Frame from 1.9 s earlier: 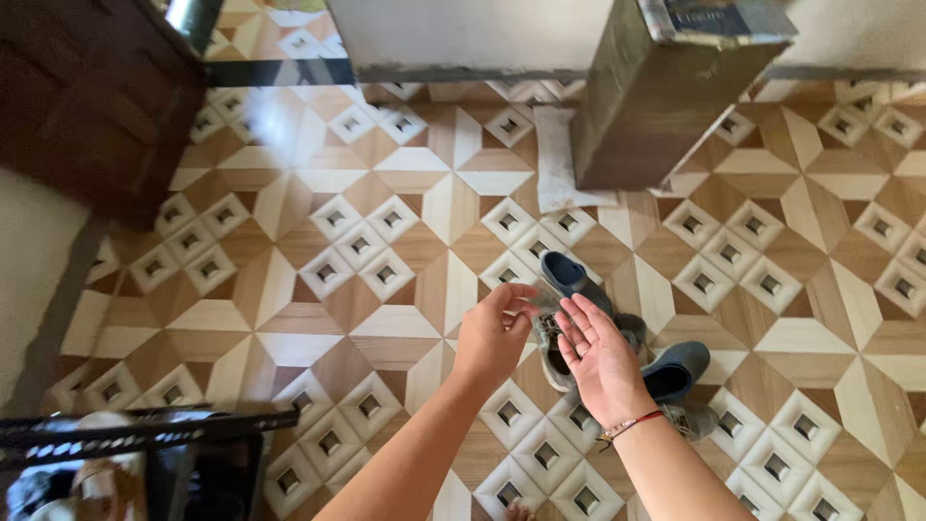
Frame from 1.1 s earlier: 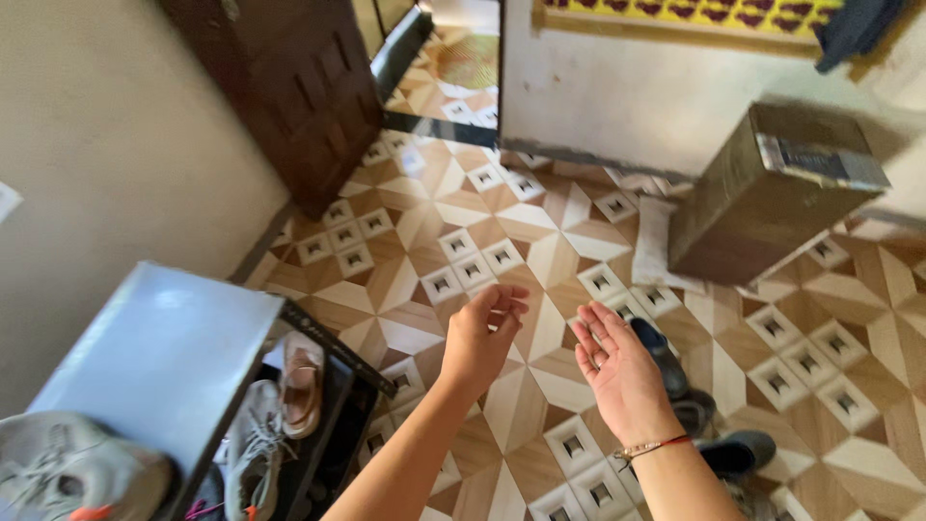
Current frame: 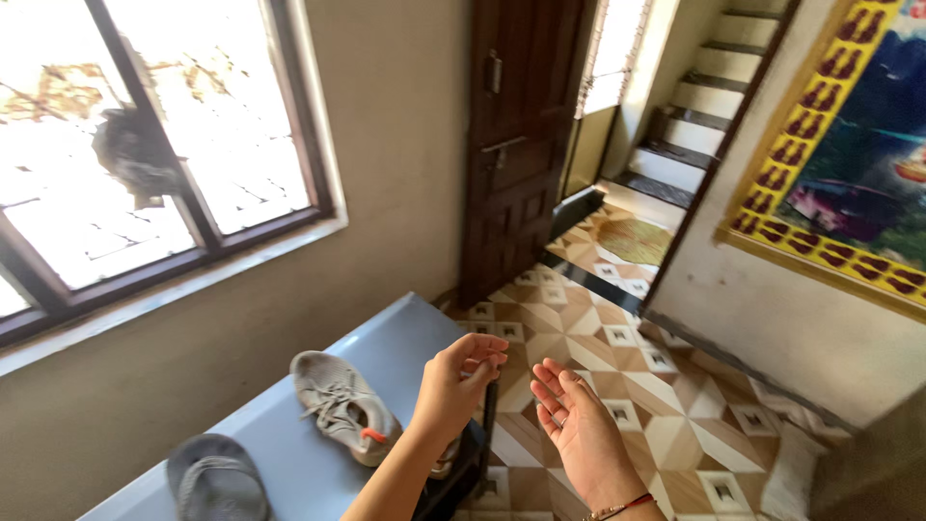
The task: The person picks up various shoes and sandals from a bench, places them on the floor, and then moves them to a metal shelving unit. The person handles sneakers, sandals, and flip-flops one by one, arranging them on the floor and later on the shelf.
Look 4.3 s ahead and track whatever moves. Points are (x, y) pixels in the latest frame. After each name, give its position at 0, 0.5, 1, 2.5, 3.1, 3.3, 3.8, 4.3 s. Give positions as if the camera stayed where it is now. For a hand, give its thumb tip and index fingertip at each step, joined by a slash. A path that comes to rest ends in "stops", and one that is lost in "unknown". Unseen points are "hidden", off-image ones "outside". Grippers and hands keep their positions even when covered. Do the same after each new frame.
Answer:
left hand: (494, 359)/(502, 346) (372, 370)/(381, 352) (274, 395)/(285, 377) (289, 474)/(274, 456) (301, 489)/(286, 471) (302, 492)/(289, 474) (298, 490)/(282, 472) (294, 483)/(280, 466)
right hand: (569, 375)/(549, 365) (461, 359)/(446, 350) (382, 351)/(368, 346) (355, 430)/(348, 405) (354, 436)/(369, 424) (354, 447)/(375, 432) (380, 437)/(375, 431) (382, 444)/(371, 431)

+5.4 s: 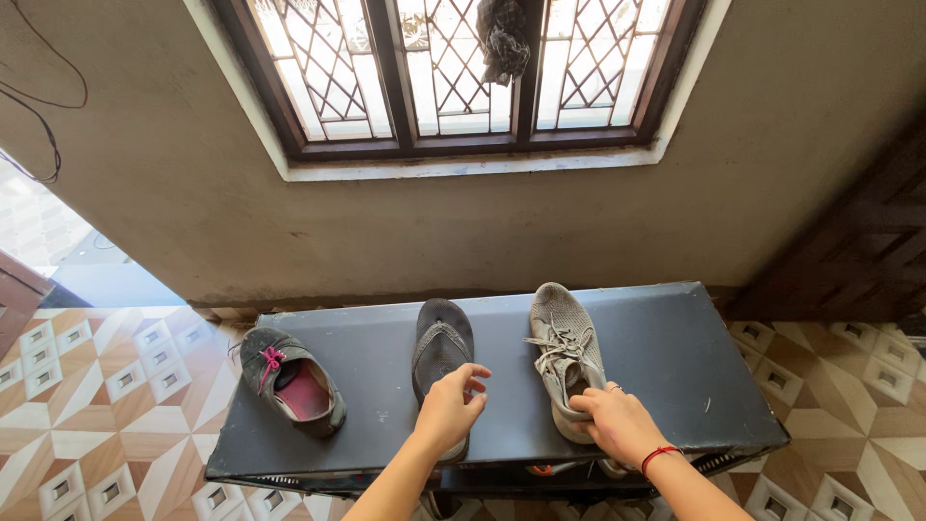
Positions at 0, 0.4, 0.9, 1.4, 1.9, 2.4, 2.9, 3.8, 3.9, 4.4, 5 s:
grey lace-up sneaker with orange heel tab: (567, 357) (567, 359) (576, 357) (590, 376) (651, 410) (735, 469) outside outside outside outside outside
left hand: (484, 399)/(486, 376) (488, 387)/(493, 369) (501, 382)/(508, 364) (530, 384)/(537, 368) (572, 391)/(586, 376) (656, 434)/(680, 419) outside outside outside outside outside
right hand: (575, 426)/(571, 407) (589, 440)/(577, 405) (604, 431)/(596, 409) (625, 432)/(616, 405) (667, 471)/(674, 442) outside outside outside outside outside outside

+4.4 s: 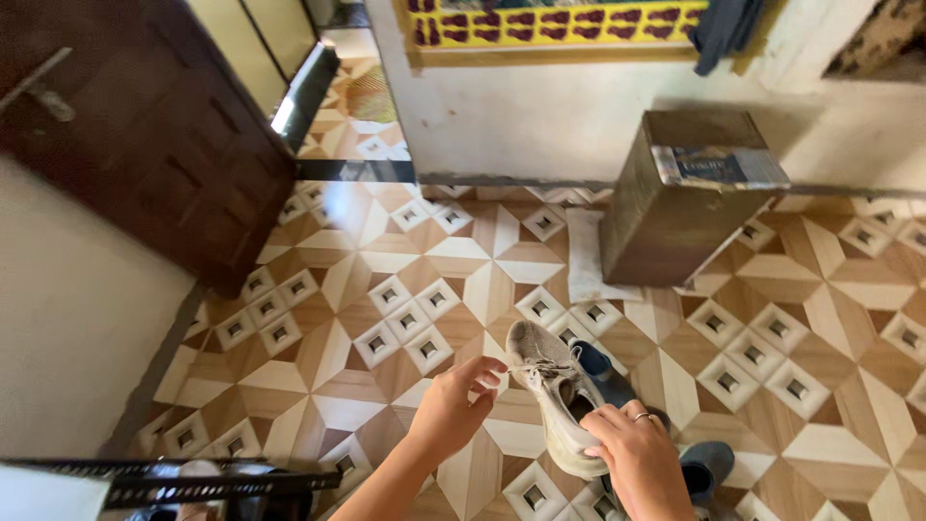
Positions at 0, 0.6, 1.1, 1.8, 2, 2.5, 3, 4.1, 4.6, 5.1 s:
grey lace-up sneaker with orange heel tab: (558, 394) (628, 419) (675, 450) (697, 422) (699, 408) (675, 399) stops
left hand: (490, 395)/(500, 370) (584, 411)/(594, 392) (631, 431)/(640, 418) (641, 428)/(653, 418) (644, 425)/(655, 415) (636, 422)/(648, 414) (637, 415)/(649, 406) (601, 397)/(600, 391) (556, 385)/(553, 379) (457, 412)/(457, 398)
right hand: (593, 448)/(585, 424) (662, 456)/(660, 434) (695, 466)/(701, 451) (714, 435)/(717, 419) (712, 439)/(715, 423) (705, 440)/(706, 428) (706, 437)/(709, 427) (654, 442)/(654, 424) (624, 435)/(625, 413) (554, 441)/(552, 416)

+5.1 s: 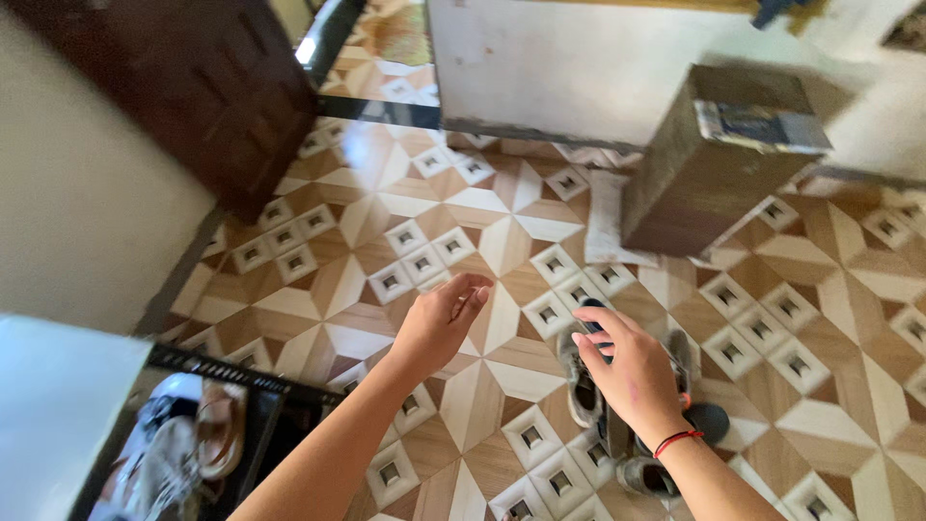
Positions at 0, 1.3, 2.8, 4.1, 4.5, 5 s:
left hand: (485, 293)/(484, 286) outside outside outside outside outside
right hand: (577, 335)/(578, 313) outside/(63, 494) outside outside outside (70, 448)/(51, 403)

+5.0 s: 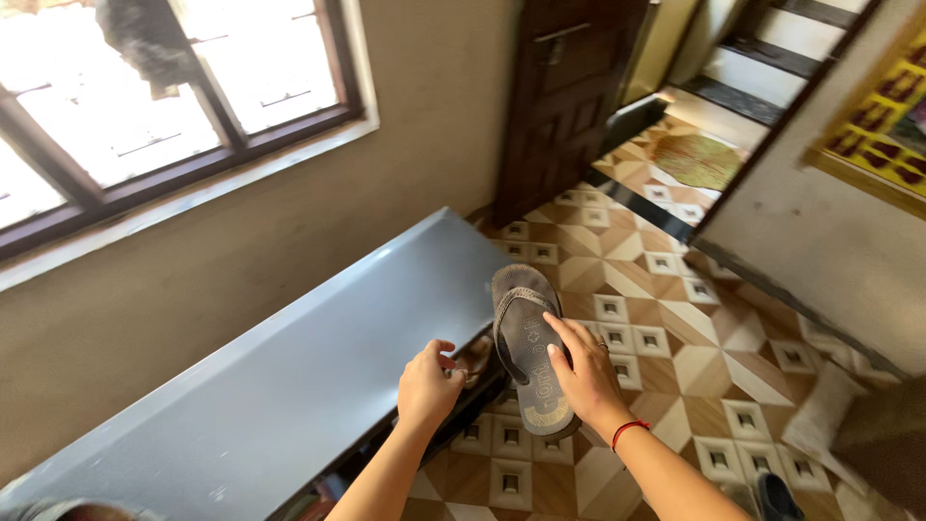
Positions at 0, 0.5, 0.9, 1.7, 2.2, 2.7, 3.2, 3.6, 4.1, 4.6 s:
dark grey flip-flop: (531, 350) (662, 388) (756, 436) (857, 490) outside outside outside stops
left hand: (459, 373)/(449, 349) (582, 383)/(571, 357) (692, 415)/(685, 388) (803, 470)/(796, 450) (801, 496)/(801, 482) outside/(785, 514) outside outside outside (829, 509)/(830, 493)
right hand: (551, 347)/(548, 315) (687, 387)/(682, 356) (784, 444)/(778, 415) (879, 505)/(883, 482) outside outside outside outside outside outside

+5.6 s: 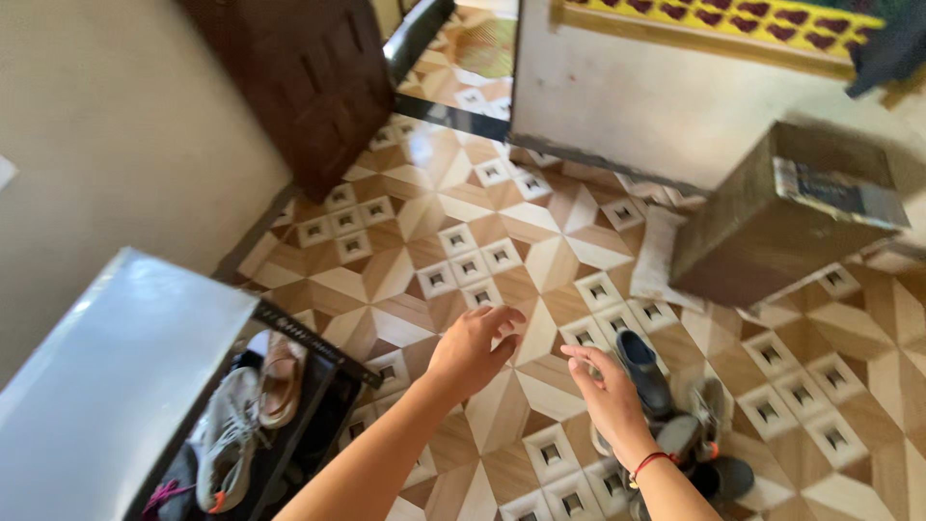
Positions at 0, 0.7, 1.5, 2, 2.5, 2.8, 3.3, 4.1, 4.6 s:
left hand: (516, 342)/(518, 323) (256, 394)/(260, 367) outside outside outside outside outside outside outside
right hand: (572, 362)/(564, 350) (378, 387)/(375, 374) outside outside outside outside outside outside outside

